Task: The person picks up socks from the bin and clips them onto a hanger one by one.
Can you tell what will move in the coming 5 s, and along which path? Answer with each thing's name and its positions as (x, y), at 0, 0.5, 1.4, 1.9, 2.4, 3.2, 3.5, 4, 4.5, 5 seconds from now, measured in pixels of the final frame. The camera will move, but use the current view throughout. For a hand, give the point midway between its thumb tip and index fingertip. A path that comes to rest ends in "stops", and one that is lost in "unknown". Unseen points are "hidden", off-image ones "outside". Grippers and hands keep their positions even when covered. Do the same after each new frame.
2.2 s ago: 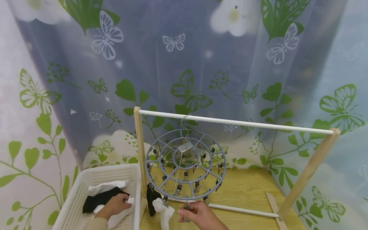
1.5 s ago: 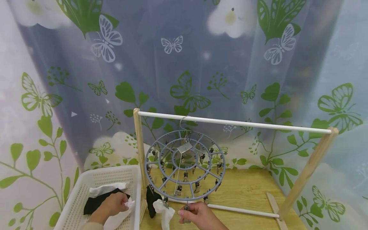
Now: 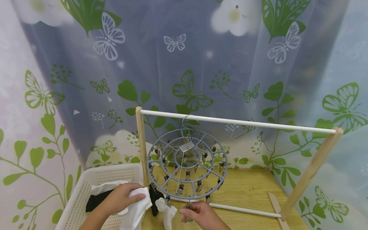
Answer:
white sock: (135, 211) (144, 217) (164, 222) (172, 224) (172, 224) (175, 225) (177, 225) (177, 225) (176, 224) (173, 222)
left hand: (148, 190) (156, 199) (174, 206) (177, 211) (179, 211) (182, 210) (183, 208) (184, 208) (181, 206) (176, 205)
right hand: (182, 207) (182, 207) (182, 205) (184, 205) (184, 203) (183, 200) (183, 199) (184, 200) (185, 201) (196, 223)

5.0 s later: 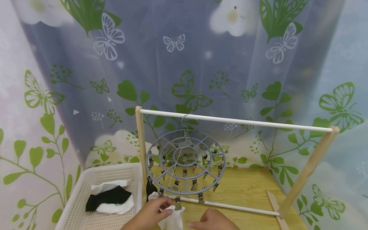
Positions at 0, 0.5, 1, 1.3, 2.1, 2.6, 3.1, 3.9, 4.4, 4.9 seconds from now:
white sock: (109, 185) (109, 185) (109, 185) (109, 185) (109, 185) (109, 185) (109, 185) (109, 185) (118, 191) (119, 194)
black sock: (108, 197) (108, 197) (108, 197) (108, 197) (108, 197) (108, 197) (108, 197) (102, 196) (107, 200) (109, 205)
white sock: (115, 208) (115, 208) (115, 208) (115, 208) (115, 208) (115, 208) (115, 208) (125, 207) (122, 219) hidden
left hand: (175, 204) (170, 204) (165, 205) (159, 203) (140, 194) (131, 189) (131, 191) (128, 197) (130, 203) (128, 210)
right hand: (195, 221) (191, 200) (183, 198) (184, 195) (188, 195) (187, 197) (187, 199) stops

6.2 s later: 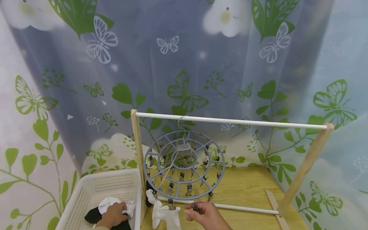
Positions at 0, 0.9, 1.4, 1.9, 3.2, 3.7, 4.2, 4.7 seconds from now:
white sock: (114, 203) (128, 202) (126, 203) (128, 200) (130, 202) (135, 214) (142, 217) (152, 219)
left hand: (130, 210) (129, 200) (130, 190) (132, 192) (136, 187) (145, 195) (152, 199) (162, 204)

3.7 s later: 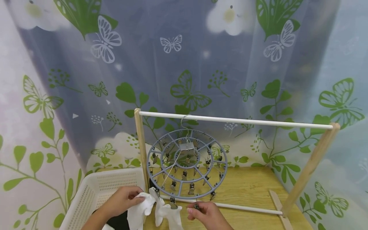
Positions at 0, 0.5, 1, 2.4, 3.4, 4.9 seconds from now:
white sock: (139, 211) (145, 214) (156, 218) (179, 220) (184, 221) (183, 220)
left hand: (148, 193) (155, 197) (165, 202) (180, 210) (187, 212) (184, 207)
right hand: (188, 202) (189, 204) (189, 204) (187, 197) (189, 192) (187, 198)

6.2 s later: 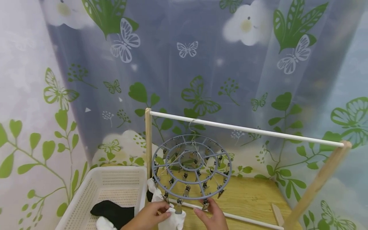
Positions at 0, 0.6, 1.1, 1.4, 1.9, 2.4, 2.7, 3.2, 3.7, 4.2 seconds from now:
white sock: (173, 220) (172, 222) (169, 220) (169, 220) (168, 219) (166, 219) (164, 220) (166, 220) (166, 220) (175, 219)
left hand: (173, 207) (171, 208) (170, 205) (169, 205) (169, 205) (167, 203) (165, 204) (165, 206) (164, 207) (140, 194)
right hand: (197, 197) (196, 193) (197, 194) (196, 194) (196, 196) (197, 195) (194, 197) (188, 200) (186, 205) (187, 208)

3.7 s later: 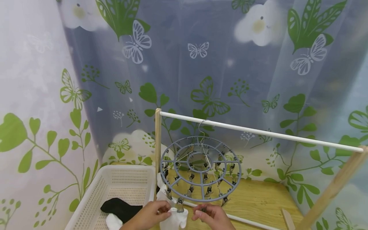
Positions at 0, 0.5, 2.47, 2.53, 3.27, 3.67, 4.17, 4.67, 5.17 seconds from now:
white sock: (175, 220) (185, 220) (185, 220) (185, 220) (185, 220) (185, 220) (185, 220) (185, 220) hidden
black sock: (121, 210) (121, 210) (128, 215) (128, 216) (133, 208) (142, 211) (159, 218) (176, 223) (183, 225)
left hand: (173, 207) (149, 193) (140, 207) (140, 208) (137, 193) (150, 194) (164, 198) (175, 208) (181, 211)

